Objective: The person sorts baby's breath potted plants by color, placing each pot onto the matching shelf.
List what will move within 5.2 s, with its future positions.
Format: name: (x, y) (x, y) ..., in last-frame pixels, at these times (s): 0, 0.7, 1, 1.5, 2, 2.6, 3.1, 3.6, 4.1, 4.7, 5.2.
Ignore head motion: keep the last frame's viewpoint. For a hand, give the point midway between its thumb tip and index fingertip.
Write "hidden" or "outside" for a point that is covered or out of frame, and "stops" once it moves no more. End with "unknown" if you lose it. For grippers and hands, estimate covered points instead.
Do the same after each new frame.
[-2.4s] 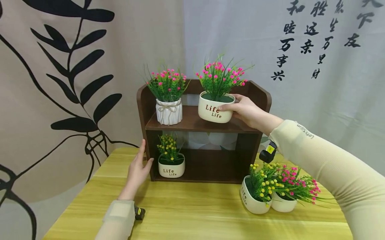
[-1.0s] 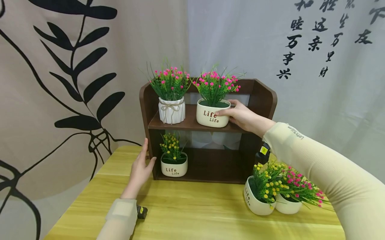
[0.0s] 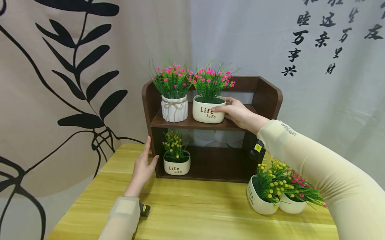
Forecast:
right hand: (213, 103) (211, 103) (217, 102) (244, 105) (255, 142) (238, 200) (250, 215) (275, 211) (271, 202) (262, 194) (258, 189)

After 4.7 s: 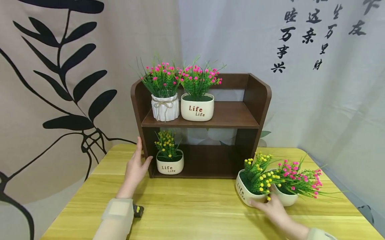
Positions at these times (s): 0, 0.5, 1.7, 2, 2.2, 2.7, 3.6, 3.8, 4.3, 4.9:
yellow flowers in cream Life pot: (253, 185) (250, 185) (248, 187) (245, 189) (243, 190) (233, 188) (211, 175) (209, 173) (206, 169) (206, 166)
right hand: (255, 190) (250, 185) (245, 189) (243, 191) (241, 193) (231, 192) (211, 176) (209, 175) (206, 170) (207, 168)

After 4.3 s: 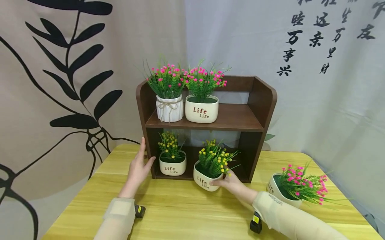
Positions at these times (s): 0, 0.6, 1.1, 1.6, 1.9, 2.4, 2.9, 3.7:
yellow flowers in cream Life pot: (209, 171) (208, 168) (208, 165) (206, 162) stops
right hand: (209, 172) (210, 169) (213, 167) (211, 163) (209, 163) (210, 161) (210, 160) (230, 163)

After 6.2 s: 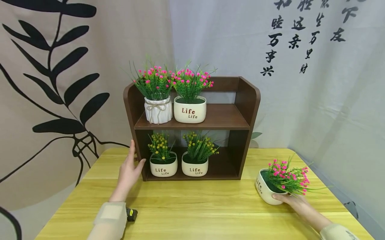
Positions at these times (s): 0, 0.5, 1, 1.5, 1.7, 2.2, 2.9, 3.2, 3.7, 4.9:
leaning pink flowers in cream Life pot: (274, 184) (271, 183) (267, 180) (262, 167) (258, 167) (249, 163) (237, 132) (235, 123) (232, 118) (227, 108)
right hand: (272, 184) (270, 186) (266, 182) (261, 179) (259, 176) (252, 175) (239, 139) (236, 128) (231, 116) (236, 106)

